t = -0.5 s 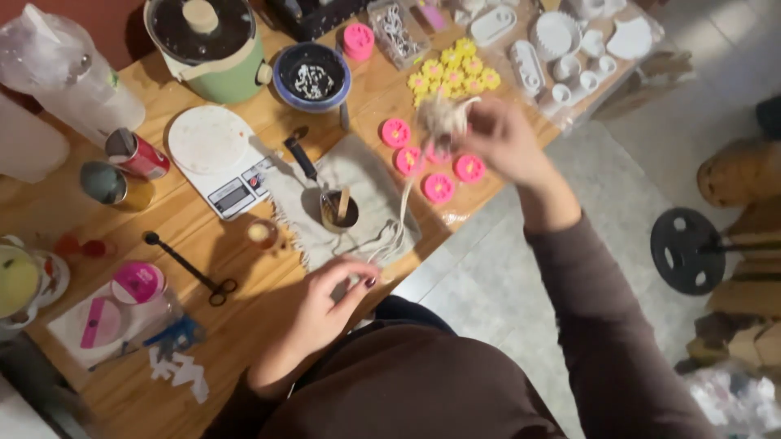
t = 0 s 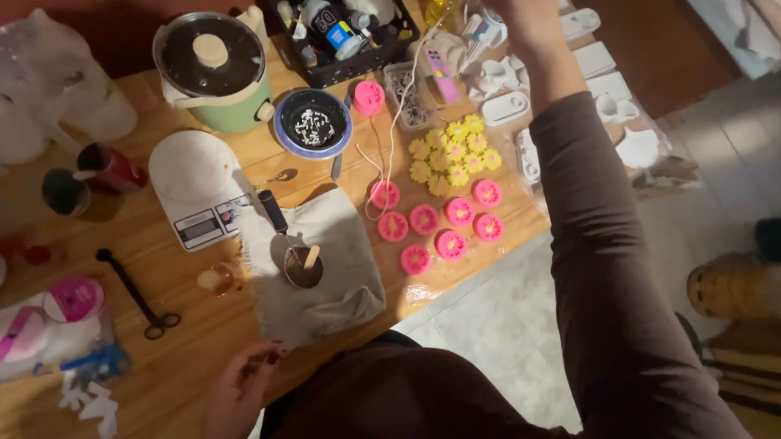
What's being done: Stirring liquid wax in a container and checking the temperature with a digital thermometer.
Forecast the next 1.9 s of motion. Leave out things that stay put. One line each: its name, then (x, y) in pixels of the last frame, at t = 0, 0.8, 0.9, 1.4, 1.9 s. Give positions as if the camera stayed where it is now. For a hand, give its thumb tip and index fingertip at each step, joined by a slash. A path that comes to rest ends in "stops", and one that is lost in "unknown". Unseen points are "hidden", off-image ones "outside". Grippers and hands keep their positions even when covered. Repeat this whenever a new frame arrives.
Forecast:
white wick string bundle: (400, 104) (382, 157) (377, 157) (405, 95) (409, 97)
left hand: (270, 361)/(276, 349) (275, 374)/(277, 357) (276, 374)/(278, 358) (268, 376)/(271, 360) (269, 391)/(266, 376)
right hand: outside (374, 174)/(367, 167) (366, 175)/(365, 168) (417, 83)/(420, 83) (412, 93)/(412, 83)

